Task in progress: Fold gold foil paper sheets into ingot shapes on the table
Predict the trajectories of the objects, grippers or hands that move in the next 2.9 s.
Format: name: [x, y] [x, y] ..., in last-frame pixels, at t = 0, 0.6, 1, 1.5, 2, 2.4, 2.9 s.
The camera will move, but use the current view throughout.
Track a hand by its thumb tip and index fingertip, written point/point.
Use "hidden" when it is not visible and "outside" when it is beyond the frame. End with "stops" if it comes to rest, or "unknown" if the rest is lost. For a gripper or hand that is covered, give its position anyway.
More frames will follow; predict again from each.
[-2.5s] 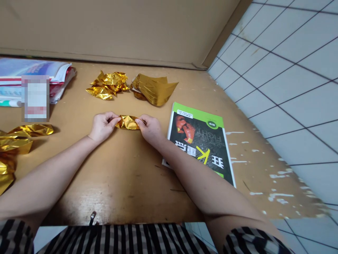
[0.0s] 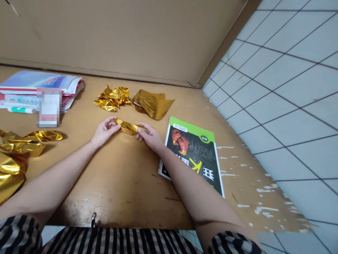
folded gold foil ingot: [128, 128] [127, 126] [126, 126] [118, 98] [121, 90] stops
gold foil sheet with pale back: [154, 104] [154, 104] [154, 104] [154, 104] [154, 104] [155, 105] [132, 113]
left hand: [122, 126]/[118, 118] [121, 125]/[118, 116] [119, 127]/[118, 120] [117, 108]/[112, 108] [131, 105]/[132, 98] [144, 110]/[149, 112] [128, 104]/[124, 101]
right hand: [134, 128]/[133, 124] [136, 127]/[134, 130] [136, 128]/[136, 133] [141, 124]/[141, 120] [137, 129]/[136, 124] [137, 131]/[135, 129] [148, 120]/[147, 118]

